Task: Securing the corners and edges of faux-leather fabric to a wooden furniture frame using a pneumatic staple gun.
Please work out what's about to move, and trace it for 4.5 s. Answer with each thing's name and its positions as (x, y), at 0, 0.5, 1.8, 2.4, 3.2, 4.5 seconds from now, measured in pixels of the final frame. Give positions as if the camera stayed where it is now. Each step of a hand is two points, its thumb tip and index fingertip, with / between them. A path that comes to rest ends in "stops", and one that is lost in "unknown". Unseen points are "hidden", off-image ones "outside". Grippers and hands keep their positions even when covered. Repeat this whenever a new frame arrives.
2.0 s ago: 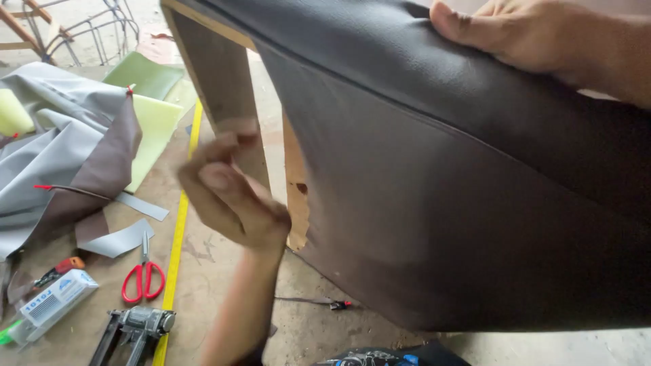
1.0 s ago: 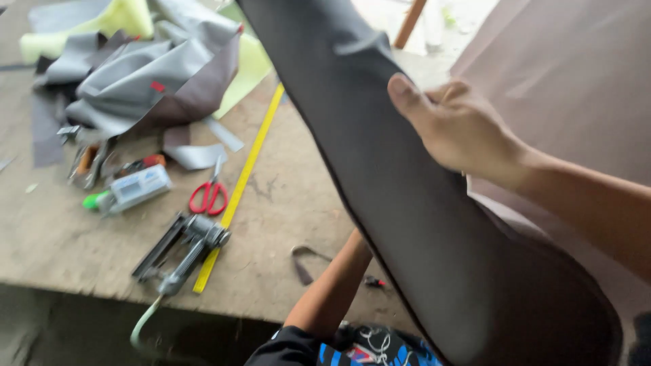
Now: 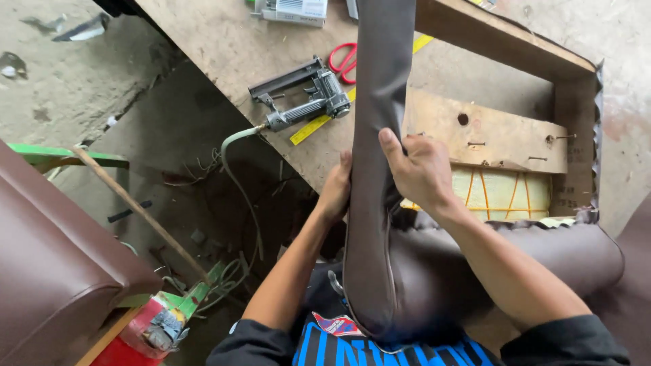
wooden armrest frame with brown faux-leather cover: (468, 168) (463, 175) (468, 179) (484, 173) (482, 174) (485, 183)
pneumatic staple gun: (302, 95) (302, 95) (302, 95) (302, 95) (302, 95) (328, 125)
left hand: (349, 141)/(377, 169) (359, 168)/(366, 195) (359, 173)/(364, 198) (352, 148)/(366, 172) (343, 164)/(343, 176) (320, 144)/(323, 146)
right hand: (384, 135)/(402, 166) (417, 153)/(420, 187) (409, 148)/(406, 176) (403, 147)/(400, 175) (384, 141)/(382, 161) (382, 118)/(381, 143)

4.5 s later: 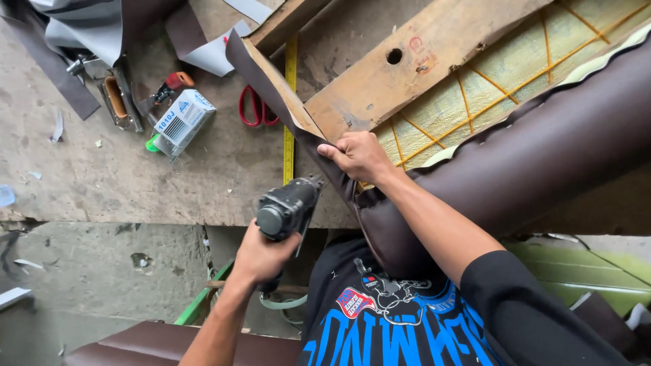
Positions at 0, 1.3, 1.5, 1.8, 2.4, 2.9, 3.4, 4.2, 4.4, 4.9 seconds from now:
wooden armrest frame with brown faux-leather cover: (478, 102) (462, 83) (442, 84) (442, 83) (392, 139) (466, 212) (385, 165) (320, 138) (320, 130) (327, 135)
pneumatic staple gun: (285, 213) (220, 200) (206, 192) (180, 197) (166, 205) stops
left hand: (293, 238)/(297, 234) (248, 206)/(227, 188) (245, 192)/(223, 170) (261, 155)/(246, 140) (274, 101)/(263, 93) (361, 228)/(366, 221) (351, 259)/(360, 261) (281, 182)/(294, 200) (288, 162)/(303, 181) (289, 132)/(266, 42)
right hand: (321, 147)/(345, 160) (322, 147)/(349, 158) (325, 147)/(350, 160) (326, 182)/(347, 162) (338, 209)/(367, 168) (470, 174)/(512, 87) (322, 129)/(400, 124) (273, 148)/(350, 192) (266, 91)/(341, 159) (280, 146)/(346, 187)

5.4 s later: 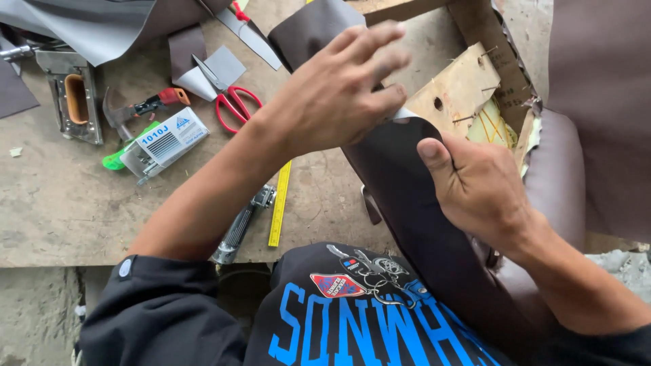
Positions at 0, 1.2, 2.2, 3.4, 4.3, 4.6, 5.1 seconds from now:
wooden armrest frame with brown faux-leather cover: (463, 147) (458, 176) (429, 155) (417, 173) (419, 170) stops
pneumatic staple gun: (245, 219) (245, 219) (237, 233) (330, 224) (337, 238) (317, 245) (241, 247)
left hand: (393, 104)/(388, 95) (371, 136)/(346, 134) (246, 257)/(239, 253) (320, 256)/(314, 255) (328, 273)/(327, 268) (310, 285)/(310, 282) (250, 274)/(237, 265)
right hand: (427, 146)/(458, 178) (371, 169)/(411, 189) (316, 180)/(333, 192) (313, 177)/(328, 192) (312, 176)/(336, 189) (313, 175)/(338, 186) (361, 238)/(366, 226)

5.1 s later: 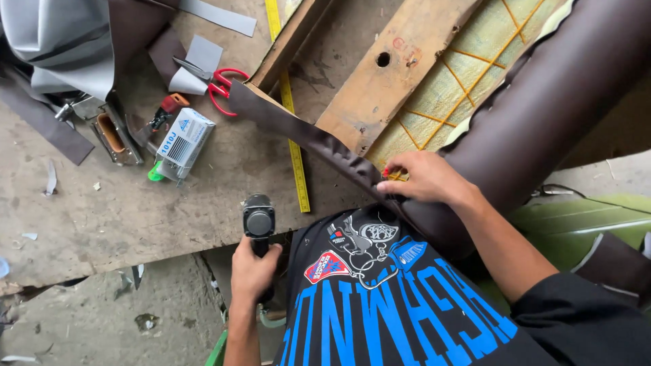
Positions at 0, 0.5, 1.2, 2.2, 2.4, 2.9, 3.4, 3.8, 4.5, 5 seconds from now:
wooden armrest frame with brown faux-leather cover: (437, 86) (433, 94) (448, 90) (433, 85) (426, 105) (409, 126) (384, 143) (375, 144) (404, 120) (408, 112)
pneumatic staple gun: (259, 226) (353, 230) (364, 229) (237, 216) stops
left hand: (278, 248)/(268, 241) (352, 261)/(351, 251) (370, 259)/(370, 252) (230, 166)/(208, 148) (244, 150)/(224, 111) (235, 127)/(237, 123) (246, 148)/(237, 116) (241, 138)/(248, 128) (249, 96)/(239, 100) (245, 127)/(237, 110)
right hand: (380, 189)/(388, 174) (379, 179)/(381, 176) (387, 148)/(378, 148) (379, 212)/(397, 190) (411, 231)/(421, 197) (359, 224)/(373, 165) (253, 161)/(297, 165) (250, 151)/(287, 151) (280, 100)/(307, 125) (284, 106)/(305, 127)

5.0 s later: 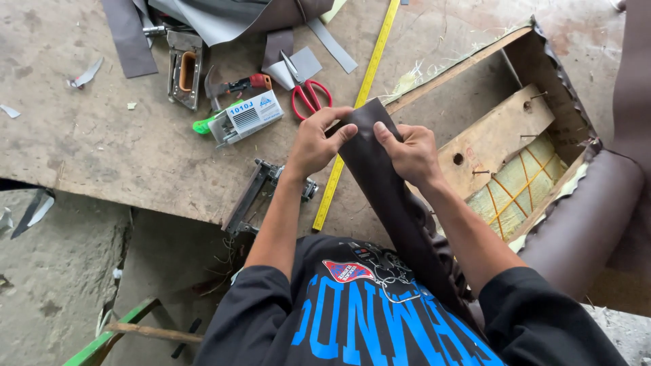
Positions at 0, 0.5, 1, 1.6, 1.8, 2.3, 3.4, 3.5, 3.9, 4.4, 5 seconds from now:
wooden armrest frame with brown faux-leather cover: (488, 178) (486, 177) (489, 176) (480, 187) (475, 186) (466, 188) (464, 188) (463, 189) (459, 198) (458, 200) (451, 201)
pneumatic staple gun: (259, 196) (259, 196) (259, 196) (259, 196) (282, 192) (265, 189) (328, 165) (321, 169) (312, 187) (327, 188) (338, 181)
left hand: (357, 127)/(357, 112) (355, 110)/(355, 109) (352, 101)/(352, 106) (323, 131)/(322, 134) (287, 178)/(265, 161) (280, 206)/(273, 209) (334, 181)/(336, 186) (325, 192)/(327, 197) (324, 211)/(328, 204) (332, 213)/(325, 215) (337, 208)/(340, 213)
right hand: (381, 130)/(387, 154) (369, 116)/(378, 135) (361, 108)/(372, 123) (338, 129)/(358, 145) (336, 126)/(356, 138) (331, 130)/(345, 141) (333, 125)/(344, 136) (332, 126)/(344, 135) (355, 191)/(360, 180) (369, 183)/(368, 185) (368, 183)/(367, 183)

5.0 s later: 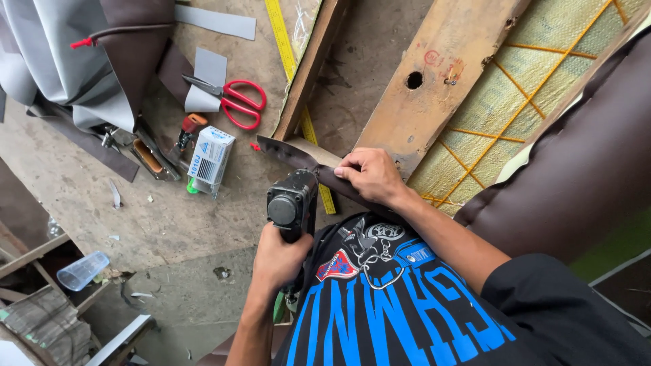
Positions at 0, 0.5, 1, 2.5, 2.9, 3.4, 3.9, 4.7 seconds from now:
wooden armrest frame with brown faux-leather cover: (478, 107) (476, 108) (479, 108) (487, 72) (499, 72) (485, 65) (471, 44) (535, 21)
pneumatic staple gun: (292, 207) (309, 217) (306, 229) (278, 205) stops
left hand: (301, 240)/(305, 244) (313, 252)/(319, 255) (312, 264)/(319, 258) (265, 170)/(250, 152) (310, 89)/(282, 59) (312, 82)/(303, 73) (305, 155)/(294, 145) (378, 168)/(363, 152)
right hand: (339, 170)/(338, 171) (338, 172)/(339, 171) (339, 170)/(337, 169) (596, 261)/(624, 257) outside/(591, 205) outside/(648, 144) outside (526, 208)/(545, 174)

